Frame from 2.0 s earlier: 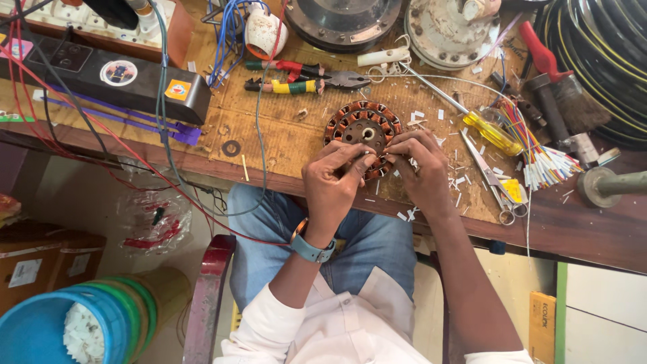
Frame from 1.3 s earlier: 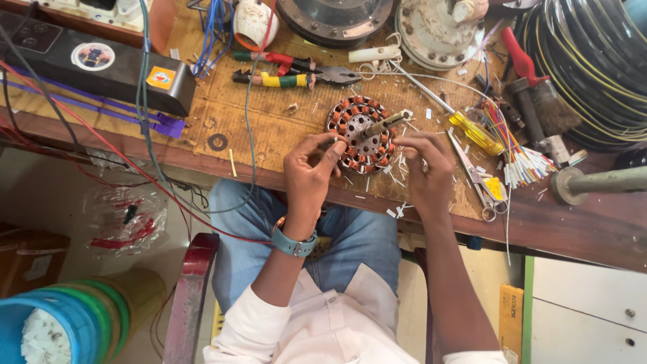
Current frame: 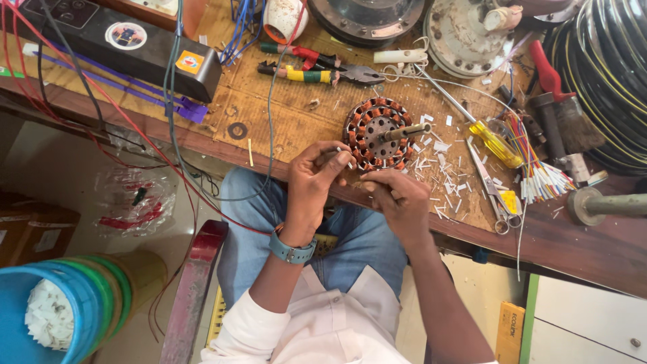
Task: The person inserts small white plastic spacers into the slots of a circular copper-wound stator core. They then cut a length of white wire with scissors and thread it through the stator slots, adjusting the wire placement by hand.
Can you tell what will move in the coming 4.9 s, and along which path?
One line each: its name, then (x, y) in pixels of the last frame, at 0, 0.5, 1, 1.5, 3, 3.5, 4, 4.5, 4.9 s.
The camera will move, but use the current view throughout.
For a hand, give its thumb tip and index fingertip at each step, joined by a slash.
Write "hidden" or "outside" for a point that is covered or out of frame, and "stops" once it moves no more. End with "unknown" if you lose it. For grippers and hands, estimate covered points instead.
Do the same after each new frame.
left hand: (345, 153)/(347, 148) (330, 154)/(332, 157) (332, 157)/(333, 157) (332, 156)/(331, 158) (332, 161)/(330, 158) (333, 164)/(332, 161) (340, 170)/(337, 164) stops
right hand: (368, 183)/(367, 178) (364, 181)/(366, 184) (357, 181)/(362, 184) (355, 182)/(360, 183) (353, 183)/(360, 186) (355, 179)/(358, 171) stops

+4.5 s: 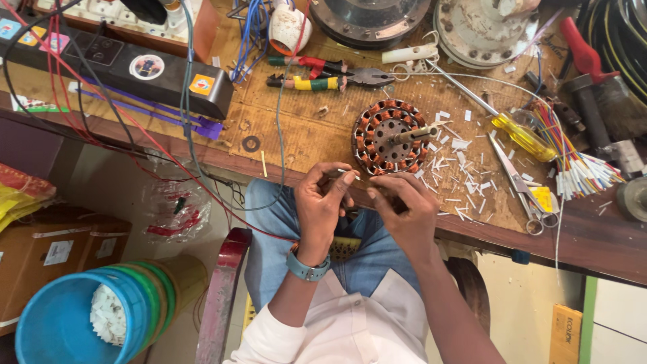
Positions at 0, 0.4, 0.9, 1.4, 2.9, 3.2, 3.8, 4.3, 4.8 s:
small white insulating sleeve: (352, 175) (353, 175) (351, 174) (362, 179) (368, 183) (369, 185) (373, 180) (374, 188) (377, 179)
left hand: (351, 173)/(349, 169) (354, 175)/(350, 171) (352, 173)/(349, 171) (364, 179)/(361, 175) (372, 188)/(374, 177) (362, 182)/(363, 178) (363, 173)/(364, 166) (360, 191)/(361, 183) (356, 176)/(355, 170)
right hand: (371, 190)/(376, 179) (373, 186)/(376, 178) (372, 189)/(377, 177) (378, 184)/(379, 177) (378, 190)/(399, 154) (378, 191)/(397, 156) (397, 179)/(400, 164) (412, 176)/(411, 163) (427, 167)/(419, 163)

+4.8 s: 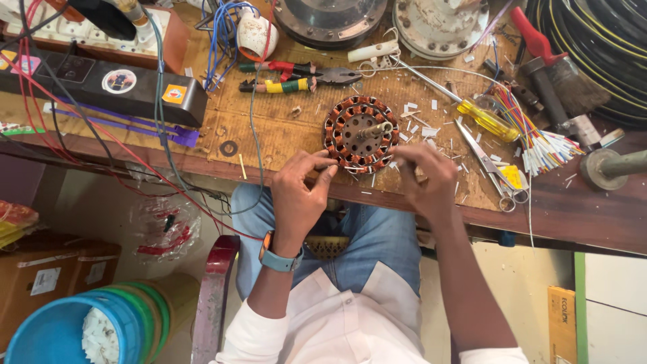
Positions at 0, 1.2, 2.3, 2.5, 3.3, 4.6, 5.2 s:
small white insulating sleeve: hidden hidden (324, 190) (318, 178) (338, 178) (336, 153) (340, 153)
left hand: (333, 168)/(331, 162) (353, 157)/(352, 153) (324, 179)/(325, 174) (317, 167)/(319, 163) (340, 164)/(338, 164) (324, 142)/(327, 147) (328, 141)/(331, 148)
right hand: (400, 155)/(392, 151) (379, 169)/(380, 159) (358, 160)/(359, 151) (355, 159)/(355, 152) (352, 172)/(352, 163) (363, 167)/(367, 167) (364, 170)/(369, 170)

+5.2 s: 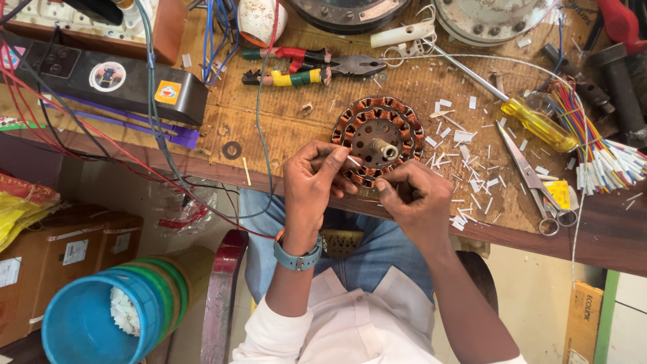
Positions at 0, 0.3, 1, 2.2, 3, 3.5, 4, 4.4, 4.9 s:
small white insulating sleeve: (354, 161) (354, 162) (362, 171) (373, 178) (384, 176) hidden hidden hidden hidden
left hand: (341, 148)/(345, 153) (342, 149)/(346, 155) (353, 171)/(357, 163) (366, 179)/(366, 175) (374, 170)/(373, 171) (380, 162)/(378, 156) (387, 173)/(392, 140) (384, 166)/(384, 157) (380, 159)/(377, 157)
right hand: (381, 181)/(387, 182) (381, 181)/(387, 182) (376, 178)/(380, 169) (387, 179)/(391, 172) (409, 168)/(399, 156) (413, 165)/(405, 157) (394, 172)/(400, 164) (407, 168)/(405, 158) (421, 159)/(416, 154)

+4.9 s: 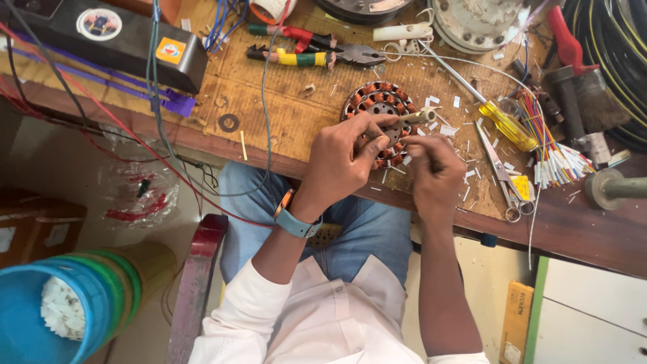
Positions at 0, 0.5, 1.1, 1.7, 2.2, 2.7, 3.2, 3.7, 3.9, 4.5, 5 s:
left hand: (382, 139)/(379, 137) (362, 120)/(365, 122) (348, 128)/(350, 134) (345, 133)/(344, 127) (344, 146)/(342, 139) (407, 166)/(413, 139) (402, 160)/(403, 142) (404, 154)/(404, 143) (402, 156)/(403, 144) (398, 161)/(405, 147) (403, 158)/(402, 147)
right hand: (411, 146)/(407, 142) (440, 140)/(431, 134) (407, 173)/(411, 144) (389, 161)/(402, 137) (408, 141)/(412, 134) (414, 141)/(421, 143) (411, 144)/(414, 152) (416, 142)/(418, 155) (417, 142)/(419, 156) (419, 171)/(425, 173) (414, 164)/(413, 153)

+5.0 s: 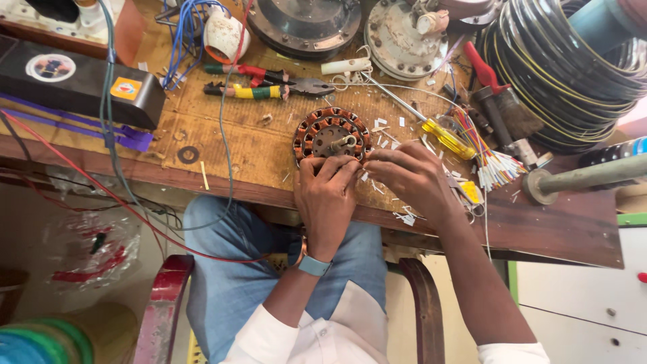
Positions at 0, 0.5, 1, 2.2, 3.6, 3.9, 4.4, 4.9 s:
copper-wound stator core: (332, 144) (332, 143) (330, 144) (319, 147) (322, 145) stops
left hand: (361, 173)/(358, 162) (357, 176)/(357, 166) (353, 177)/(353, 166) (339, 176)/(337, 167) (345, 174)/(343, 166) stops
right hand: (372, 178)/(369, 166) (371, 171)/(373, 173) (374, 177)/(373, 159) (363, 178)/(347, 165) (356, 161)/(356, 183) (368, 174)/(350, 161) (350, 172)/(354, 179) (369, 180)/(357, 165)

